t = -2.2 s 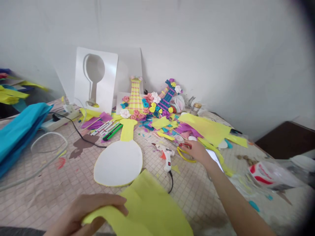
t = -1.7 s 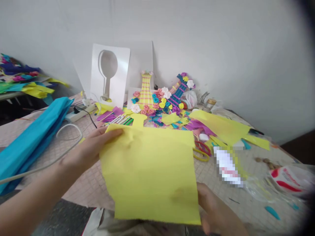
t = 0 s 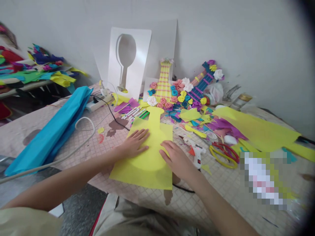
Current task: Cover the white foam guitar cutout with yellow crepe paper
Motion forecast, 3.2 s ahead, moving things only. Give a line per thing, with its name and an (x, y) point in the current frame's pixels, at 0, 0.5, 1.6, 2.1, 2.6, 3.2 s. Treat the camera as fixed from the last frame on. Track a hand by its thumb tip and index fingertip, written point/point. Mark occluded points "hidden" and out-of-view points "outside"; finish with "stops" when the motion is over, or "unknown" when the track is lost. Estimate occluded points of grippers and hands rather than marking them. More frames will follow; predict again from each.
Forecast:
yellow crepe paper sheet: (145, 156) (144, 156) (145, 157) (145, 154) (145, 154) (155, 156)
white hot glue gun: (196, 152) (196, 152) (196, 152) (196, 151) (214, 148) (193, 147)
right hand: (161, 151)/(159, 146) (151, 143)/(158, 132) (153, 142)/(159, 129) (191, 156)/(198, 168) (210, 153)/(207, 159) (191, 148)/(183, 151)

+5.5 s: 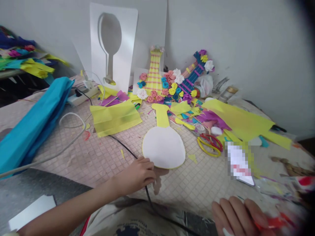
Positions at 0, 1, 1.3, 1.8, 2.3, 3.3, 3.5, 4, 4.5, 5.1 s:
white hot glue gun: hidden (213, 166) (204, 170) (196, 166) (192, 170) (195, 167) (192, 172) (199, 175) (230, 184) (253, 203)
left hand: (157, 180)/(155, 183) (106, 177)/(107, 175) (171, 167)/(177, 152) (170, 175)/(179, 162) (165, 156)/(167, 148) unknown

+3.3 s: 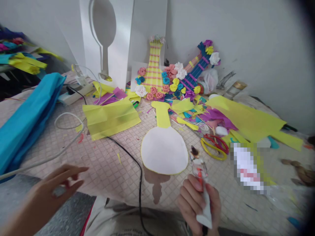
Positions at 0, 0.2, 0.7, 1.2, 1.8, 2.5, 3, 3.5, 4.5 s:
white hot glue gun: (201, 178) (198, 186) (206, 191) (242, 199) (274, 227) (240, 194) (239, 187) (195, 156) (175, 129)
right hand: (208, 185)/(204, 194) (206, 190)/(202, 203) (217, 197)/(210, 206) (248, 205)/(237, 205) outside (246, 203)/(233, 208) (236, 194)/(223, 194) (185, 161)/(183, 166) (169, 135)/(170, 141)

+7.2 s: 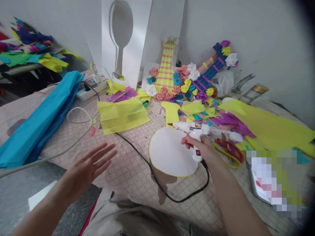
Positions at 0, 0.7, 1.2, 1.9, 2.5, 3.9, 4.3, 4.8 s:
white hot glue gun: (194, 131) (203, 129) (184, 131) (181, 132) (185, 131) (179, 133) (175, 135) (173, 140)
left hand: (104, 157)/(112, 147) (150, 175)/(158, 170) (155, 180)/(163, 173) (156, 179)/(163, 171) stops
right hand: (187, 136)/(184, 143) (194, 133)/(193, 143) (178, 135)/(180, 145) (176, 134)/(180, 145) (180, 134)/(184, 144) (173, 137)/(178, 147) (170, 141)/(178, 151) (168, 148)/(178, 159)

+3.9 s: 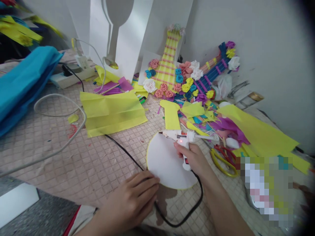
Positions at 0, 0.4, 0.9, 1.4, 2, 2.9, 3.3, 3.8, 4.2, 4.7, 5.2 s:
white hot glue gun: (181, 139) (177, 142) (176, 148) (175, 155) (174, 161) (176, 168) (177, 169) (179, 175) (183, 182) (189, 189) (195, 194)
left hand: (154, 197)/(164, 188) (154, 197)/(163, 189) (153, 194)/(163, 186) (153, 194)/(161, 187) (149, 198)/(157, 193) (139, 201)/(147, 203) (140, 201)/(147, 203) (140, 200)/(148, 202) (140, 200)/(149, 202) (140, 199)/(149, 201) (139, 190)/(148, 189)
right hand: (175, 144)/(180, 155) (172, 149)/(180, 161) (170, 157)/(180, 170) (169, 164)/(172, 173) (170, 173)/(161, 165) (170, 181)/(163, 170) (170, 182)/(164, 177) (173, 188)/(168, 188) (177, 196)/(169, 187) (184, 203)/(174, 187) (189, 210)/(179, 193)

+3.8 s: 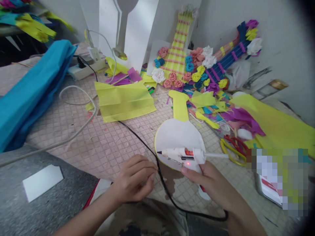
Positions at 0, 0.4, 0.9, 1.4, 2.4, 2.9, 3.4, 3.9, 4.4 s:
white hot glue gun: (187, 157) (191, 162) (197, 169) (202, 174) (213, 181) (223, 188) (239, 193) (253, 190) (231, 191)
left hand: (151, 175)/(158, 176) (151, 175)/(159, 176) (151, 175)/(159, 175) (150, 168)/(158, 166) (144, 159)/(147, 155) (146, 158)/(150, 158) (146, 158)/(151, 157) (146, 157)/(150, 158) (145, 158)/(149, 158)
right hand: (181, 167)/(176, 168) (185, 173)/(177, 167) (192, 179)/(182, 168) (196, 186)/(187, 174) (207, 192)/(199, 191) (217, 198)/(205, 190) (231, 199)/(220, 196) (237, 193)/(242, 213) (225, 197)/(219, 204)

